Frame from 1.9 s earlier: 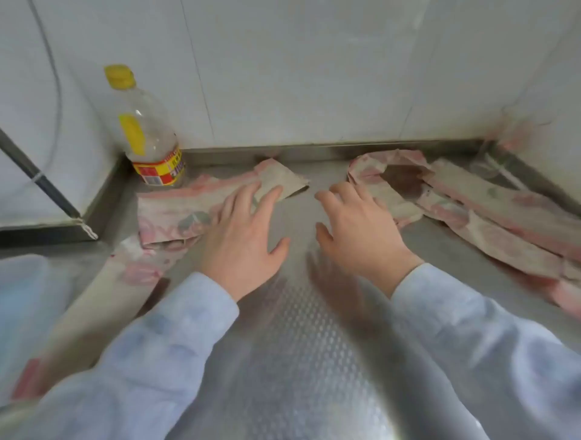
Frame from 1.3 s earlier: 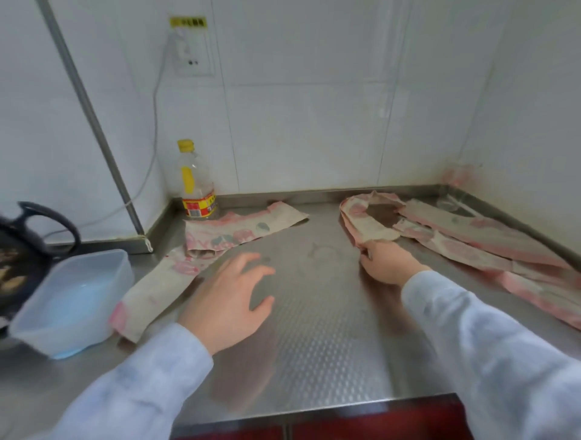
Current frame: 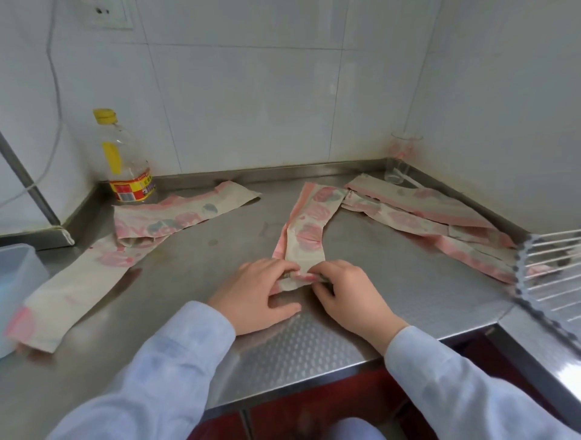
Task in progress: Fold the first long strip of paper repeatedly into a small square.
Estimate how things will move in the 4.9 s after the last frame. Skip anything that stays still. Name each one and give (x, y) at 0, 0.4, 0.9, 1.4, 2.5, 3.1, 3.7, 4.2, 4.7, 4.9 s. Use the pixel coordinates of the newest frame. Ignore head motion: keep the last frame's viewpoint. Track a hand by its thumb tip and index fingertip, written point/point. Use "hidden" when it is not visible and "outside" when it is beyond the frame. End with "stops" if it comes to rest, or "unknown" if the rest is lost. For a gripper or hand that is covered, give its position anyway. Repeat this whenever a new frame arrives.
rose-patterned paper strip: (305, 234) (301, 233) (300, 240) (303, 240) (296, 236) (292, 240) (291, 241) (289, 237) (284, 243) (287, 245)
left hand: (299, 302)/(299, 270) (289, 277)/(268, 291) (281, 266)/(277, 280) (285, 269)/(288, 263) (285, 284)/(280, 275) (272, 267)/(270, 267) (270, 278)/(280, 280) (282, 275)/(275, 272) (276, 264)/(265, 277) (273, 268)/(255, 283)
right hand: (317, 283)/(311, 279) (311, 272)/(308, 273) (313, 265)/(305, 262) (315, 272)/(312, 271) (308, 281)/(305, 279) (316, 268)/(312, 254) (322, 277)/(306, 277) (310, 277)/(306, 277) (312, 267)/(309, 266) (312, 270)/(308, 262)

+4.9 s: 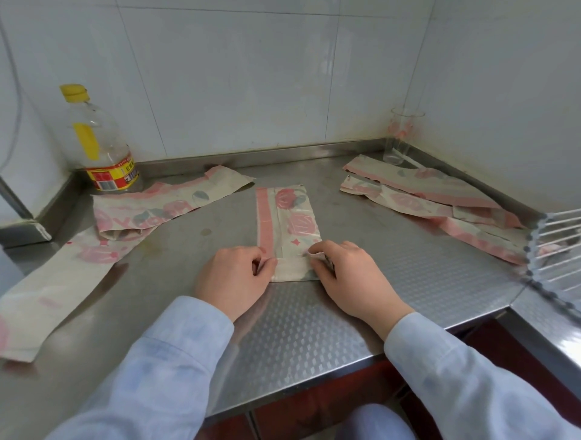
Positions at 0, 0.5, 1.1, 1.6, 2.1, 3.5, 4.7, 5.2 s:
rose-patterned paper strip: (289, 233) (291, 233) (291, 229) (297, 237) (292, 232) (292, 237) stops
left hand: (273, 259)/(255, 276) (272, 274)/(282, 273) (277, 263)/(278, 262) (272, 261)/(273, 259) (283, 269)/(282, 270) (278, 270)/(281, 270) (272, 267)/(283, 267) (285, 265)/(284, 270)
right hand: (315, 259)/(310, 251) (327, 266)/(310, 266) (315, 260)/(315, 264) (327, 262)/(319, 251) (316, 268)/(313, 264) (306, 271)/(309, 265) (329, 257)/(322, 253) (306, 271)/(307, 266)

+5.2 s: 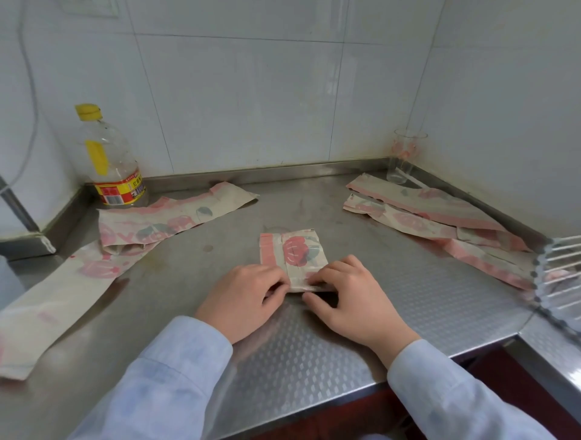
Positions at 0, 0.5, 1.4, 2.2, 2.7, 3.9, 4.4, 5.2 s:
rose-patterned paper strip: (294, 260) (297, 270) (294, 270) (294, 274) (298, 275) (297, 281) (298, 280) (297, 285)
left hand: (286, 285)/(284, 289) (280, 276)/(279, 277) (281, 296)/(281, 290) (275, 275)/(275, 276) (264, 288)/(274, 291) (275, 278)/(271, 275) (279, 290)/(283, 287) (275, 273)/(269, 276)
right hand: (307, 291)/(308, 286) (315, 279)/(313, 277) (329, 289)/(315, 288) (319, 277)/(317, 277) (332, 282)/(316, 285) (318, 278)/(322, 271) (321, 284)/(315, 286) (315, 277)/(321, 273)

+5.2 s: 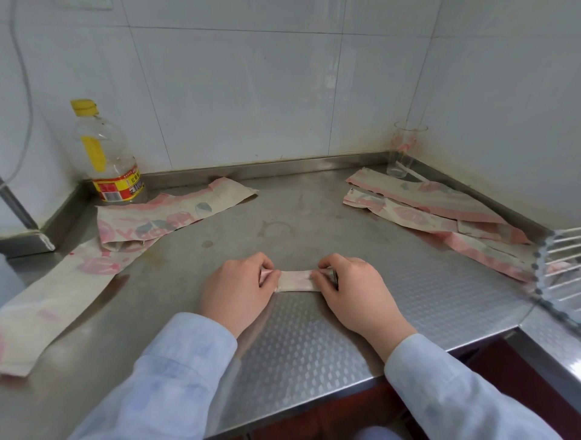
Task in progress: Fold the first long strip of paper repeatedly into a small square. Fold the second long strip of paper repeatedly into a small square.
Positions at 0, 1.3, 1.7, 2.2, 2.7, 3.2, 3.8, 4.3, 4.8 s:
rose-patterned paper strip: (297, 280) (286, 277) (285, 288) (292, 297) stops
rose-patterned paper strip: (429, 199) (429, 199) (429, 199) (429, 199) (413, 192) (410, 194) (321, 210) (272, 183) (274, 195)
left hand: (275, 268)/(268, 271) (298, 315)/(268, 269) (276, 302)/(272, 284) (299, 244)/(298, 247) (342, 218)/(339, 218) (359, 213)/(359, 220) (302, 172)/(322, 181) (253, 141)/(272, 163) (270, 160)/(265, 162)
right hand: (315, 271)/(321, 268) (299, 295)/(301, 260) (310, 289)/(301, 272) (388, 223)/(382, 227) (449, 216)/(452, 205) (433, 186)/(430, 195) (337, 192)/(337, 184) (311, 207)/(292, 190) (284, 257)/(283, 256)

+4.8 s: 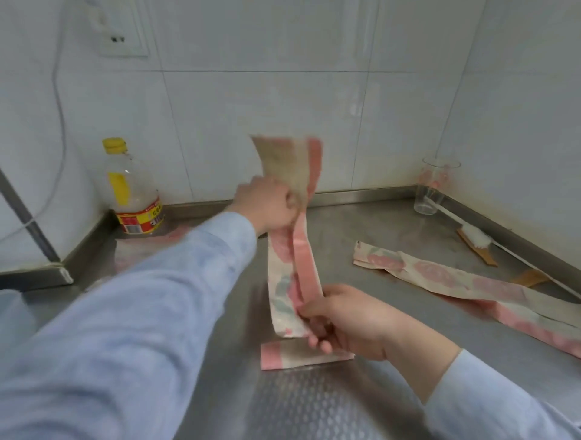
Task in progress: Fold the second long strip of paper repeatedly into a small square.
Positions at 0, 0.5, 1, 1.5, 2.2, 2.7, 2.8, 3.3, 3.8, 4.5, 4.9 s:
rose-patterned paper strip: (301, 355) (301, 355) (301, 355) (309, 347) (325, 305) (325, 303) (325, 302) hidden hidden hidden hidden
rose-patterned paper strip: (292, 240) (310, 276) (312, 262) (311, 270) (314, 268) (314, 266) (315, 267) (310, 267) (314, 274) (318, 275) (315, 270)
left hand: (290, 201)/(285, 201) (310, 261)/(306, 249) (307, 248)/(301, 228) (306, 380)/(306, 353) (301, 314)/(318, 306) (316, 321)/(317, 312) (314, 316)/(316, 313) (301, 297)/(305, 299) (306, 298)/(307, 303) (295, 307)/(315, 308) (313, 311)/(313, 305)
right hand: (300, 314)/(298, 312) (327, 301)/(315, 279) (308, 313)/(300, 288) (330, 364)/(332, 352) (368, 311)/(352, 297) (366, 313)/(342, 300) (363, 317)/(343, 303) (344, 315)/(341, 300) (351, 299)/(344, 299) (366, 310)/(345, 309) (345, 313)/(347, 305)

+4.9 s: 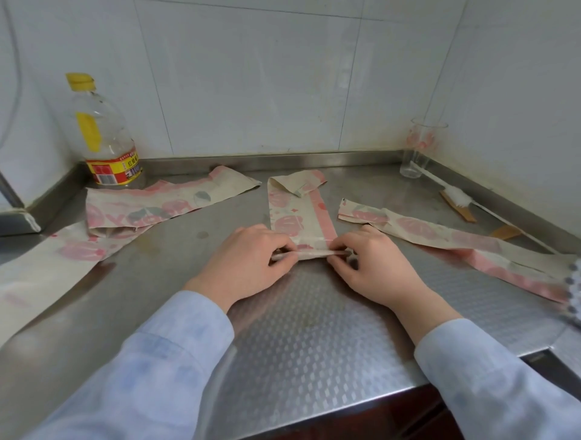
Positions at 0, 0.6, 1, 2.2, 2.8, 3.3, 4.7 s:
rose-patterned paper strip: (300, 214) (305, 222) (305, 224) (306, 226) (306, 223) (307, 231) (309, 234)
left hand: (296, 255)/(296, 250) (290, 244)/(287, 248) (285, 252)/(297, 256) (288, 245)/(293, 240) (299, 251)/(305, 240) (298, 246)/(296, 243) (292, 245)/(293, 245)
right hand: (329, 257)/(331, 251) (336, 247)/(337, 245) (343, 250)/(330, 248) (337, 247)/(343, 243) (326, 259)/(328, 250) (332, 246)/(331, 245) (334, 247)/(335, 248)

